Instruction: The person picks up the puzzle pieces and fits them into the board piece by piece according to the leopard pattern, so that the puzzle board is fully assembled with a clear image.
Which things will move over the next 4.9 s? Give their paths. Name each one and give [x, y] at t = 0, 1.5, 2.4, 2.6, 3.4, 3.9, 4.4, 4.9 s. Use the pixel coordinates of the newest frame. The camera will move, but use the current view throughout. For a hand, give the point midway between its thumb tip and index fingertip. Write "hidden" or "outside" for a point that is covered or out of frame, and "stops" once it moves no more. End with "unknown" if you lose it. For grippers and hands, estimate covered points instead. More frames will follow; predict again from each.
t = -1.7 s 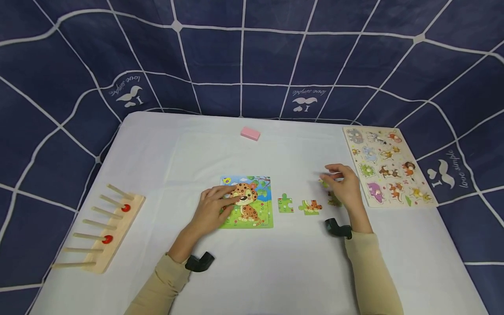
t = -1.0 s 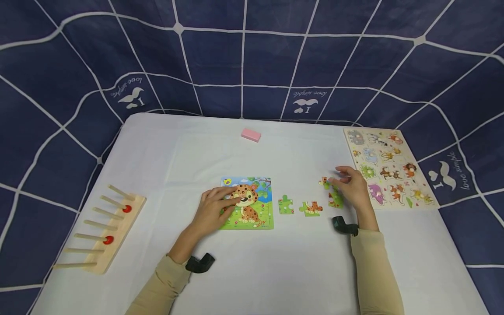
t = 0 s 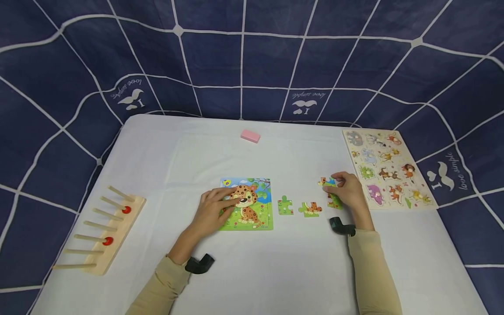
blue and green jigsaw piece: [328, 183] [282, 187] [260, 193] stops
right hand: [330, 184] [286, 187] [260, 200] [259, 201] [259, 202] [269, 194] [299, 193] [298, 197]

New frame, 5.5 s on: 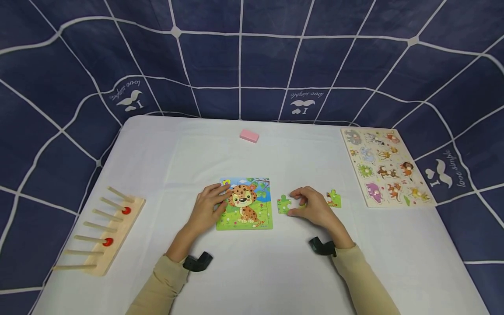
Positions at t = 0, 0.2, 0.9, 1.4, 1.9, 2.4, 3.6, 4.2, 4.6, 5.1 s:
green jigsaw piece with flowers: [283, 206] [284, 206] [289, 198] [272, 198] [235, 211] [230, 215] stops
right hand: [288, 206] [286, 209] [291, 203] [274, 203] [236, 216] [229, 220] [257, 203] [321, 198] [319, 201] [314, 206]

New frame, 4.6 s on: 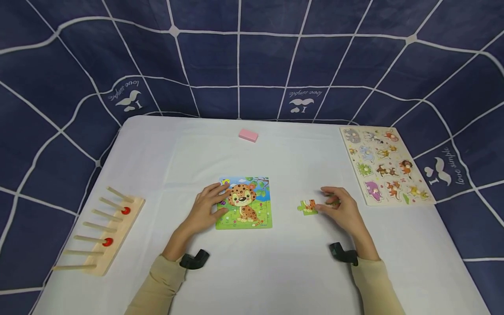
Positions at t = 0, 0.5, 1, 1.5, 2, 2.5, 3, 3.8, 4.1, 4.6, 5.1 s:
jigsaw piece with leopard body: [309, 207] [309, 207] [310, 207] [311, 208] [269, 209] [245, 214] stops
right hand: [319, 200] [314, 205] [312, 209] [315, 206] [274, 208] [246, 213] [245, 215] [246, 214] [258, 206] [317, 194] [337, 194]

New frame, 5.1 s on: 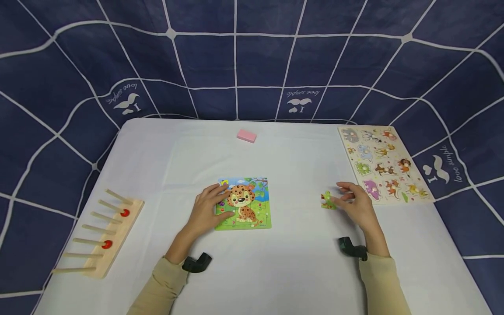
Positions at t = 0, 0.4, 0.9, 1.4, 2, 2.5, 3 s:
green jigsaw piece with leopard tail: [328, 201] [328, 201] [328, 201] [330, 201] [313, 201] [264, 211] hidden
right hand: [335, 194] [334, 197] [331, 203] [332, 205] [317, 201] [266, 210] unknown

